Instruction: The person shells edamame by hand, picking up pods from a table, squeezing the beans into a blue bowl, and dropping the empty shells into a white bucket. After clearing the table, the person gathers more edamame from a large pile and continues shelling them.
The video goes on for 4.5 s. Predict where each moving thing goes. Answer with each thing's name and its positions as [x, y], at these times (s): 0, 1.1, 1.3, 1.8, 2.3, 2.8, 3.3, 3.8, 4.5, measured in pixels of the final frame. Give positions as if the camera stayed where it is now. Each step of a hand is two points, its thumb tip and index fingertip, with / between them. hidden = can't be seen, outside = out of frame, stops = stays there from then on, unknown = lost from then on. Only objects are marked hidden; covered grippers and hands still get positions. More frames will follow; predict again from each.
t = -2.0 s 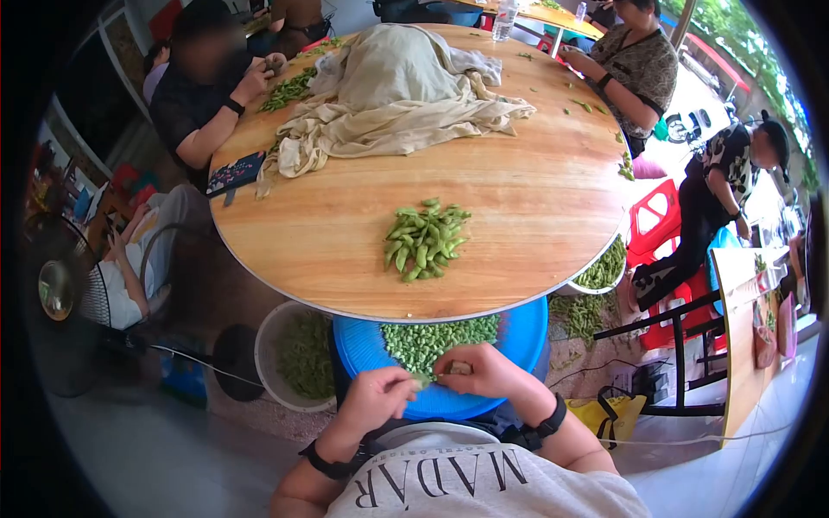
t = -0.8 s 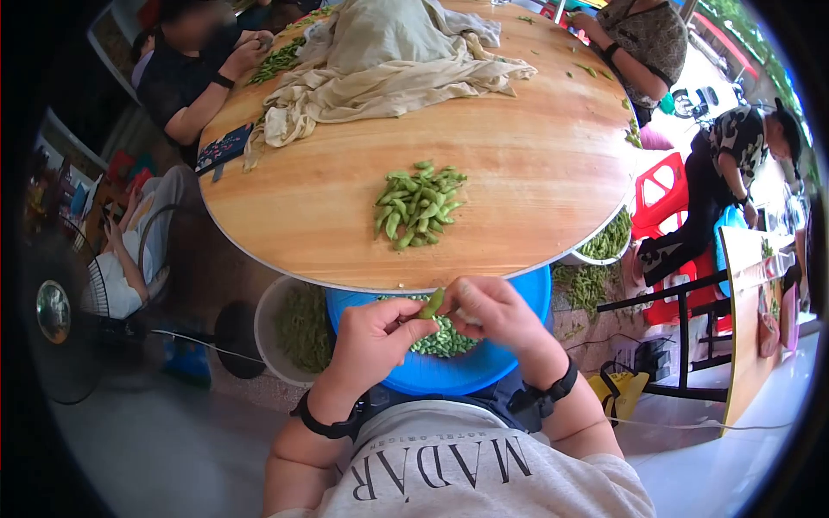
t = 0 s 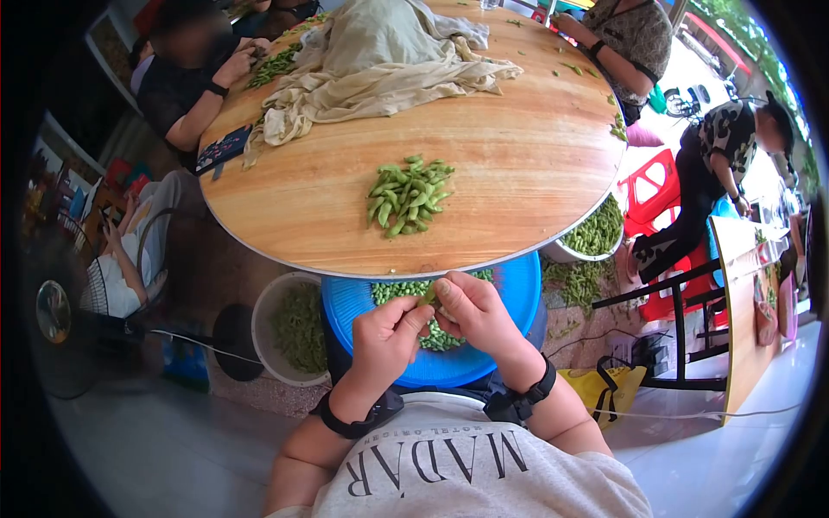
green edamame pod: [429, 295] [431, 338] [420, 337] hidden hidden hidden hidden hidden hidden
green edamame pod: hidden hidden hidden hidden [450, 190] [435, 267] [436, 290] [432, 289] [432, 306]
left hand: [430, 311]/[429, 308] [429, 340]/[426, 355] [406, 341]/[405, 346] [314, 328]/[302, 315] [379, 301]/[384, 291] [440, 276]/[437, 266] [437, 306]/[430, 294] [423, 288]/[431, 296] [419, 309]/[412, 288]
right hand: [440, 285]/[438, 308] [443, 341]/[434, 331] [442, 335]/[436, 320] [466, 315]/[460, 313] [468, 196]/[464, 190] [474, 245]/[462, 265] [442, 276]/[436, 299] [436, 300]/[448, 303] [455, 290]/[462, 280]

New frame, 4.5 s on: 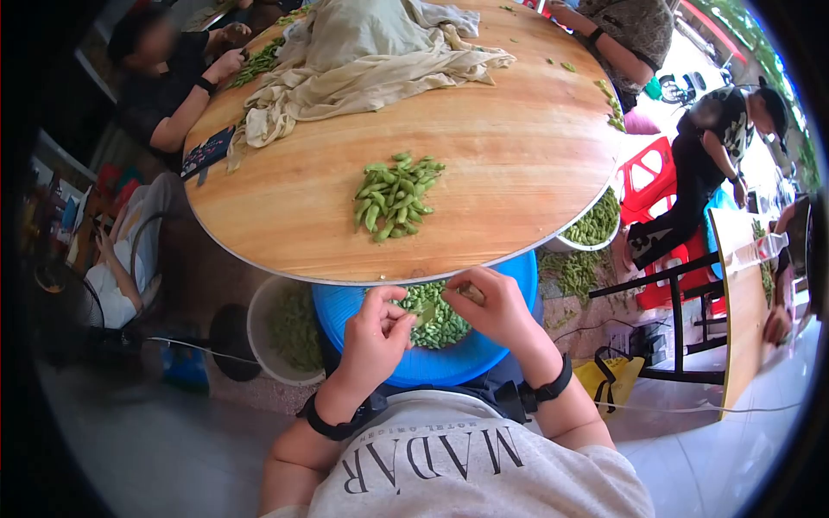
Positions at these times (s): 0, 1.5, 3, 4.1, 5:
green edamame pod: hidden [417, 245] [425, 309] [410, 319] hidden
left hand: [410, 318]/[403, 297] [412, 259]/[409, 237] [416, 299]/[425, 308] [393, 326]/[391, 310] [294, 280]/[295, 276]
right hand: [447, 298]/[454, 286] [437, 232]/[430, 246] [428, 324]/[439, 322] [439, 316]/[436, 309] [409, 213]/[417, 208]

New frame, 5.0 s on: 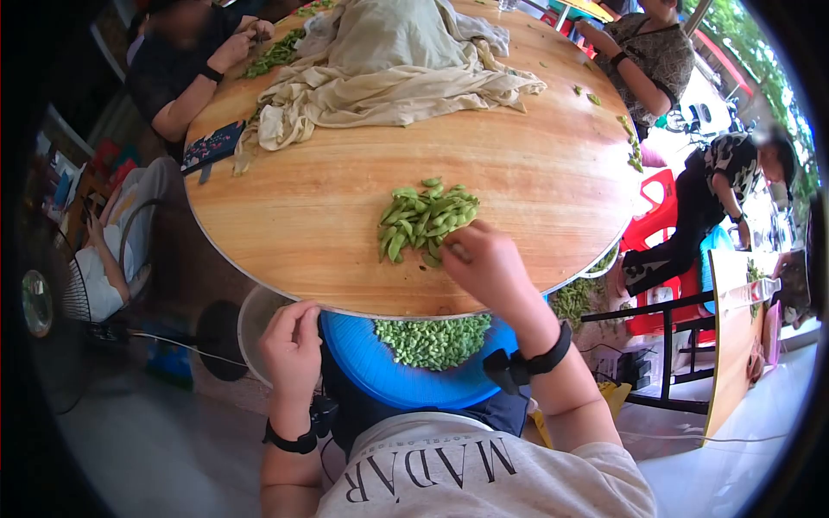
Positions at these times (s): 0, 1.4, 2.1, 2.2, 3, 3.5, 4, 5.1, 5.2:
green edamame pod: [443, 243] [462, 335] [453, 329] [451, 335] hidden hidden hidden hidden hidden
green edamame pod: hidden hidden hidden hidden [447, 256] [452, 304] [469, 338] [454, 343] [450, 348]
left hand: [313, 311]/[315, 305] [459, 337]/[459, 331] [441, 338]/[447, 332] [442, 344]/[445, 332] [288, 337]/[283, 317] [445, 316]/[446, 298] [459, 353]/[463, 337] [442, 348]/[447, 342] [439, 353]/[440, 337]
right hand: [445, 250]/[452, 244] [470, 322]/[468, 336] [457, 341]/[462, 334] [458, 343]/[458, 339] [455, 266]/[458, 256] [492, 296]/[486, 290] [487, 324]/[474, 350] [468, 349]/[472, 341] [465, 351]/[471, 336]

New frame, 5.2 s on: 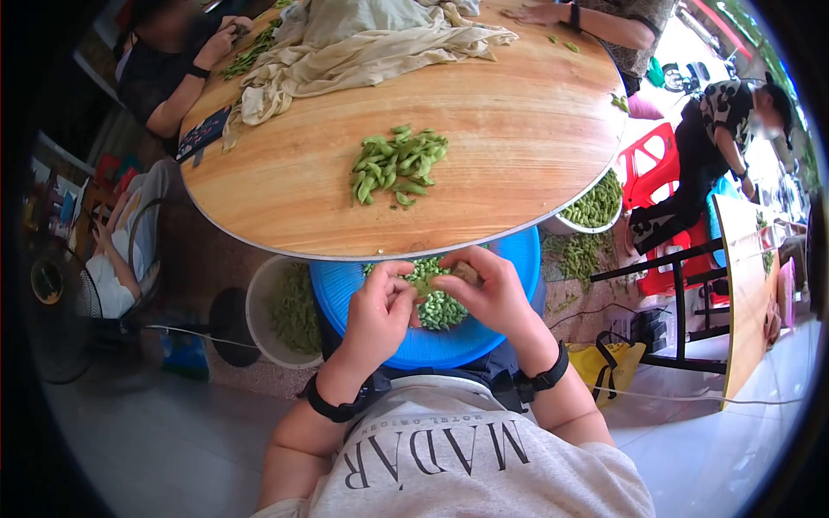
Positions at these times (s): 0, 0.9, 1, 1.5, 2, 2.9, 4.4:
green edamame pod: hidden [409, 187] [412, 183] [391, 239] [416, 271] [408, 302] hidden
left hand: [413, 291]/[412, 274] [292, 298]/[292, 283] [314, 287]/[317, 276] [396, 257]/[401, 239] [412, 285]/[410, 271] [401, 291]/[408, 297] [418, 256]/[416, 236]
right hand: [435, 283]/[443, 269] [424, 201]/[437, 197] [423, 192]/[437, 194] [418, 241]/[417, 255] [423, 257]/[427, 285] [410, 309]/[420, 281] [460, 214]/[443, 243]

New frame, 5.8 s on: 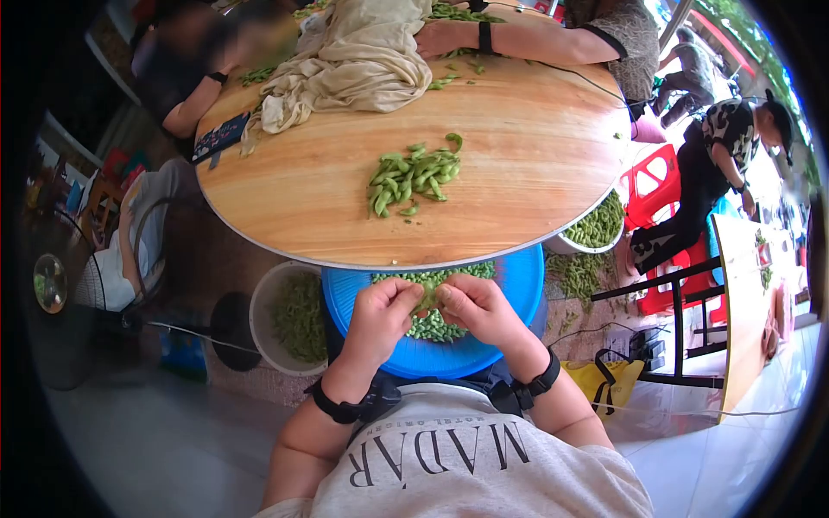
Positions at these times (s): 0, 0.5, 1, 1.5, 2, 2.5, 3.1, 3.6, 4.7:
green edamame pod: [429, 298] [424, 313] [429, 319] [396, 313] [416, 339] hidden hidden hidden hidden
green edamame pod: hidden hidden hidden hidden hidden hidden hidden [438, 172] [451, 268]
left hand: [419, 289]/[423, 296] [427, 320]/[431, 320] [424, 319]/[428, 321] [404, 321]/[399, 304] [407, 320]/[409, 314] [310, 308]/[308, 298] [386, 265]/[394, 262] [390, 242]/[399, 239] [438, 280]/[439, 276]
right hand: [438, 295]/[439, 308] [431, 314]/[435, 304] [438, 317]/[453, 312] [460, 305]/[462, 293] [429, 326]/[426, 317] [401, 203]/[422, 200] [418, 196]/[427, 189] [436, 175]/[444, 165] [464, 262]/[458, 268]

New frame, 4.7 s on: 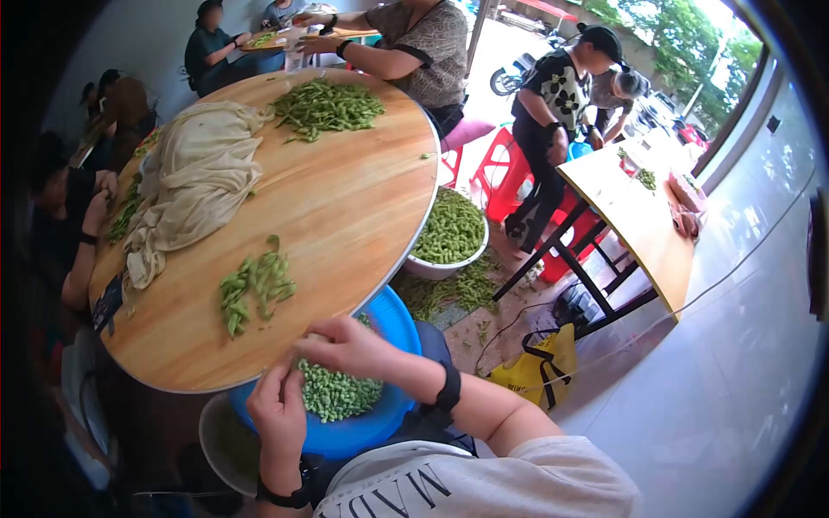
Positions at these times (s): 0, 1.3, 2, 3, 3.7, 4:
green edamame pod: [297, 356] [274, 362] [292, 409] [289, 398] hidden hidden
green edamame pod: hidden hidden hidden hidden [242, 300] [261, 345]
left hand: [293, 369]/[293, 366] [273, 371]/[281, 375] [289, 413]/[281, 397] [285, 407]/[279, 399] [228, 369]/[239, 362] [260, 356]/[265, 348]
right hand: [298, 348]/[303, 353] [278, 362]/[283, 367] [298, 403]/[302, 393] [329, 397]/[323, 385] [256, 301]/[241, 295] [266, 338]/[265, 335]

